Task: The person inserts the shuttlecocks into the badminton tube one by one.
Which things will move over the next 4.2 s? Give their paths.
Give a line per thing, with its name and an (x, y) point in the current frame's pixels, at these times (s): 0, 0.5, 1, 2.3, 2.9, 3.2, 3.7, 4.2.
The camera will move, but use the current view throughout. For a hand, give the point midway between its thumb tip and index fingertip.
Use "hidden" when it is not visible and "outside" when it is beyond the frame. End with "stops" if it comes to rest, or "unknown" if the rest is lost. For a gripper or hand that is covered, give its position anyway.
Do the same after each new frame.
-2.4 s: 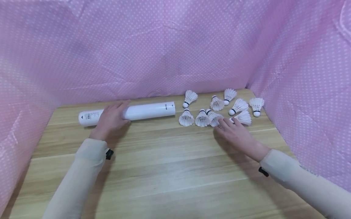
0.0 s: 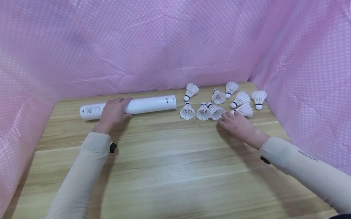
white badminton tube: (128, 107) (128, 107) (128, 107) (122, 113) (123, 120) (123, 122) stops
white feather shuttlecock: hidden hidden hidden (215, 111) (195, 116) (190, 118) stops
left hand: (128, 107) (128, 107) (128, 107) (116, 115) (116, 123) (117, 125) stops
right hand: (225, 124) (232, 125) (235, 124) (221, 112) (204, 119) (195, 120) (189, 121) (188, 120)

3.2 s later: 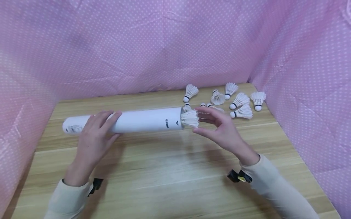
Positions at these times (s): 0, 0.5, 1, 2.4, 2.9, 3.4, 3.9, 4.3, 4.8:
white feather shuttlecock: (189, 119) (188, 120) (187, 120) (185, 119) (182, 118) (180, 118) stops
right hand: (194, 121) (187, 122) (187, 120) (186, 121) (202, 116) (212, 115) (212, 116) (212, 115) (216, 112)

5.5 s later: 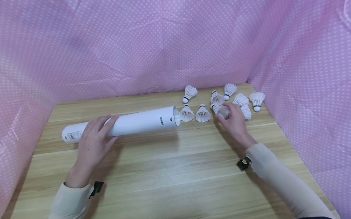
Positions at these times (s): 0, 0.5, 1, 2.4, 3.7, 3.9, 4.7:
white badminton tube: (119, 125) (119, 125) (119, 125) (123, 127) (126, 127) stops
white feather shuttlecock: (220, 110) (220, 110) (217, 111) (190, 122) (188, 123) stops
left hand: (115, 128) (115, 128) (115, 128) (118, 129) (121, 130) stops
right hand: (220, 110) (222, 111) (221, 112) (197, 121) (189, 123) stops

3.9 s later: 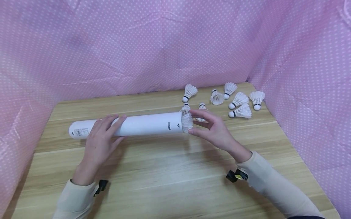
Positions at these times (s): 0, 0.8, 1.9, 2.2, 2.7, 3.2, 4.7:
white badminton tube: (126, 126) (127, 126) (126, 127) (126, 127) (126, 127) (123, 128) (118, 130)
white feather shuttlecock: (187, 122) (187, 123) (184, 124) (183, 124) (184, 124) (182, 125) (176, 124)
left hand: (121, 129) (122, 129) (121, 130) (121, 130) (121, 130) (119, 130) (114, 133)
right hand: (189, 122) (186, 122) (182, 122) (182, 121) (183, 122) (185, 124) (203, 119)

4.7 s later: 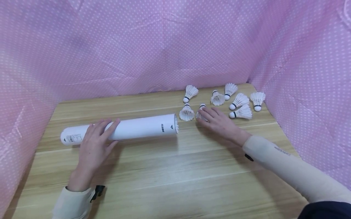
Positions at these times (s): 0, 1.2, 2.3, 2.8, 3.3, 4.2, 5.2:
white feather shuttlecock: (202, 112) (203, 109) (209, 108) (210, 108) (211, 109) (202, 113) (187, 122)
right hand: (204, 119) (203, 118) (210, 114) (213, 112) (214, 104) (208, 116) (190, 123)

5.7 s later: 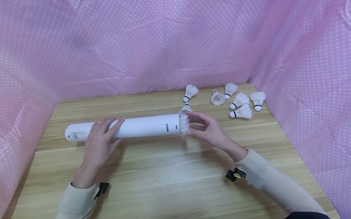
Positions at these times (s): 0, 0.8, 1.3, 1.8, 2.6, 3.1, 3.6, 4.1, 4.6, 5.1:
white badminton tube: (124, 128) (125, 128) (125, 128) (124, 128) (124, 129) (123, 129) (118, 131) (114, 132) stops
white feather shuttlecock: (184, 123) (184, 123) (184, 123) (182, 123) (182, 124) (181, 124) (176, 125) (172, 124) stops

